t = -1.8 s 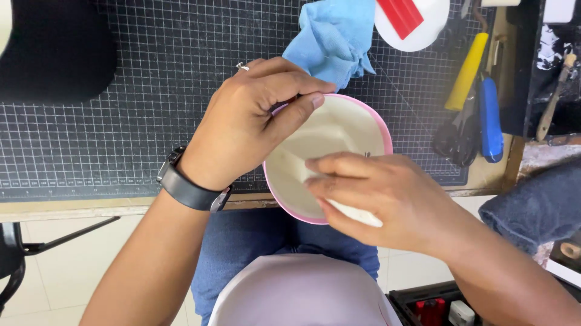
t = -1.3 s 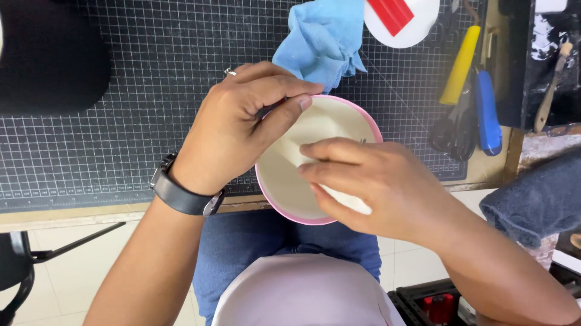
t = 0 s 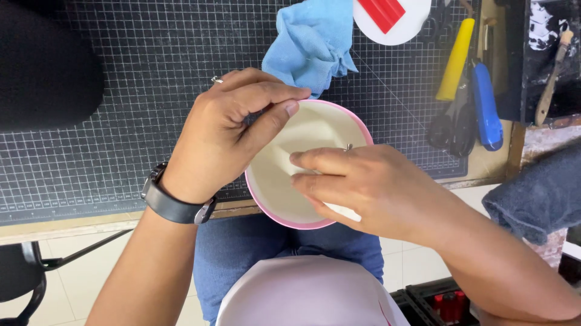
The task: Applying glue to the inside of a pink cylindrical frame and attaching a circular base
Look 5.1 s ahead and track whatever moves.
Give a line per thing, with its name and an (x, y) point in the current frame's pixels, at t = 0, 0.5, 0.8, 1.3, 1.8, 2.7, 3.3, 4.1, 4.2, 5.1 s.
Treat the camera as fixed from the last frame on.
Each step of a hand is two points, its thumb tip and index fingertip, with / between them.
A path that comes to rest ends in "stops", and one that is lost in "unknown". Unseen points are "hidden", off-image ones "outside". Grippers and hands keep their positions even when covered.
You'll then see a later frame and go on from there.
white bone folder: (318, 193) (315, 178) (309, 160) (321, 154) (332, 151) (342, 194) (338, 205) (347, 190) (349, 153) (348, 176)
right hand: (316, 188)/(301, 186) (319, 182)/(306, 180) (313, 172)/(303, 166) (328, 167)/(317, 164) (341, 169)/(330, 163) (335, 201)/(333, 192) (327, 209)/(328, 203) (333, 199)/(324, 184) (334, 160)/(334, 154) (324, 178)/(322, 173)

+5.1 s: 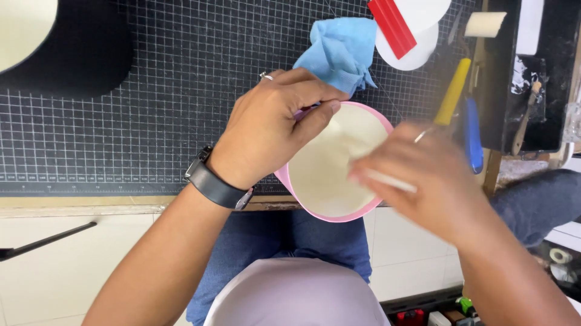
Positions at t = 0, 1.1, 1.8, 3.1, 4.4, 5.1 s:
white bone folder: (377, 176) (349, 204) (348, 191) (333, 183) (338, 144) (325, 171)
right hand: (353, 176)/(351, 172) (330, 202)/(324, 196) (328, 194)/(318, 190) (310, 181)/(303, 181) (319, 137)/(326, 133) (325, 153)/(312, 156)

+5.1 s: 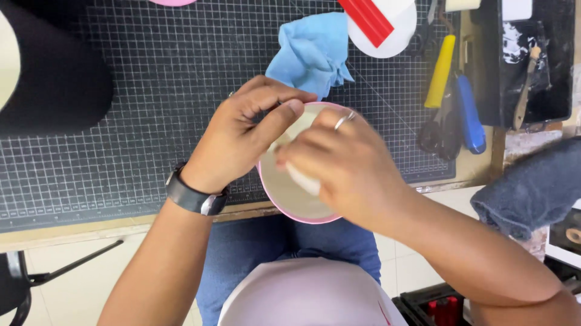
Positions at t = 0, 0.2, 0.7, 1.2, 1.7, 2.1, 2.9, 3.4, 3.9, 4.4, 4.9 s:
white bone folder: (298, 174) (309, 168) (319, 209) (326, 153) (335, 147) (337, 189) (352, 159) (347, 185) (361, 155) (357, 152) (363, 144)
right hand: (295, 156)/(282, 161) (300, 155)/(288, 160) (312, 188)/(296, 199) (309, 159)/(305, 154) (320, 156)/(315, 156) (321, 188)/(315, 184) (338, 164)/(330, 160) (331, 189)/(326, 186) (345, 160)/(340, 155) (343, 152)/(339, 151) (351, 148)/(344, 146)

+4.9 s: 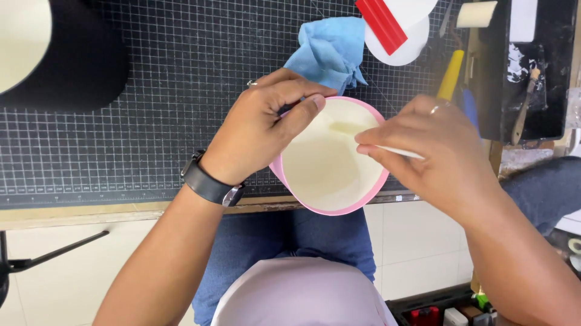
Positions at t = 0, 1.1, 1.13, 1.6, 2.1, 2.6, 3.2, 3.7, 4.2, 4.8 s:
pink cylindrical box: (331, 156) (333, 155) (334, 156) (335, 156) (335, 156) (334, 157) (335, 157) (345, 164) (381, 164) (454, 203)
white bone folder: (378, 145) (381, 149) (380, 151) (369, 182) (372, 155) (371, 148) (365, 131) (458, 125) (426, 105) (426, 105)
left hand: (318, 101)/(334, 96) (324, 111)/(336, 87) (330, 113)/(343, 86) (317, 110)/(357, 86) (322, 112)/(361, 91) (319, 111)/(360, 91) (320, 112)/(360, 91) (348, 222)/(338, 139) (344, 228)/(344, 228) (394, 266)/(403, 280)
right hand: (366, 148)/(359, 145) (368, 153)/(364, 149) (367, 154)/(362, 151) (361, 185)/(357, 183) (368, 154)/(357, 158) (361, 151)/(357, 151) (354, 131)/(350, 137) (450, 132)/(453, 133) (404, 153)/(419, 127) (437, 167)/(445, 126)

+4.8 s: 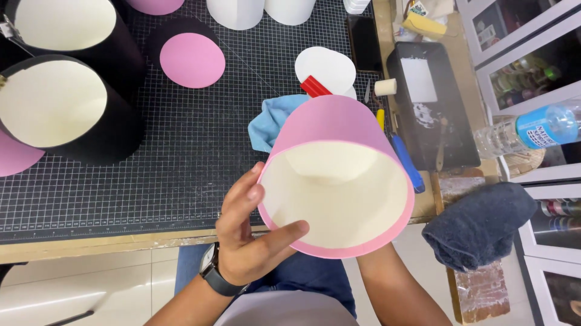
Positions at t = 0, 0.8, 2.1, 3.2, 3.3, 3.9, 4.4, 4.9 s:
pink cylindrical box: (335, 178) (310, 175) (319, 173) (325, 175) (325, 175) (312, 178) (305, 175) (303, 175)
wooden-handled glue brush: (442, 144) (442, 144) (475, 110) (457, 115) (470, 118) (360, 179) (332, 195) (320, 185)
left hand: (306, 225)/(303, 223) (271, 210)/(265, 184) (327, 224)/(320, 141) (324, 236)/(317, 138) (321, 236)/(300, 140) (307, 233)/(253, 143) (311, 224)/(253, 134) (310, 224)/(253, 134)
right hand: (357, 179)/(363, 154) (307, 216)/(318, 187) (481, 108)/(482, 109) (458, 113)/(456, 113) (473, 108)/(472, 111) (369, 188)/(364, 180) (336, 203)/(328, 201) (326, 192)/(314, 192)

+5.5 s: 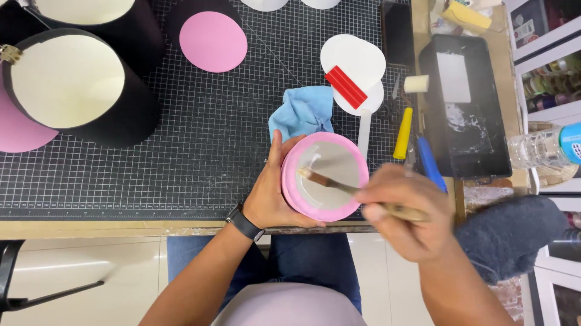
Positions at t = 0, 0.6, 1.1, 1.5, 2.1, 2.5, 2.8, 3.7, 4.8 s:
wooden-handled glue brush: (363, 194) (353, 215) (350, 174) (368, 156) (345, 174) (356, 167) (390, 157) (365, 151) (363, 167)
right hand: (372, 212)/(362, 202) (360, 226)/(353, 227) (355, 182)/(347, 183) (370, 155)/(363, 159) (346, 176)/(334, 178) (362, 167)/(351, 173) (380, 144)/(370, 150) (372, 147)/(367, 150) (370, 168)/(364, 171)

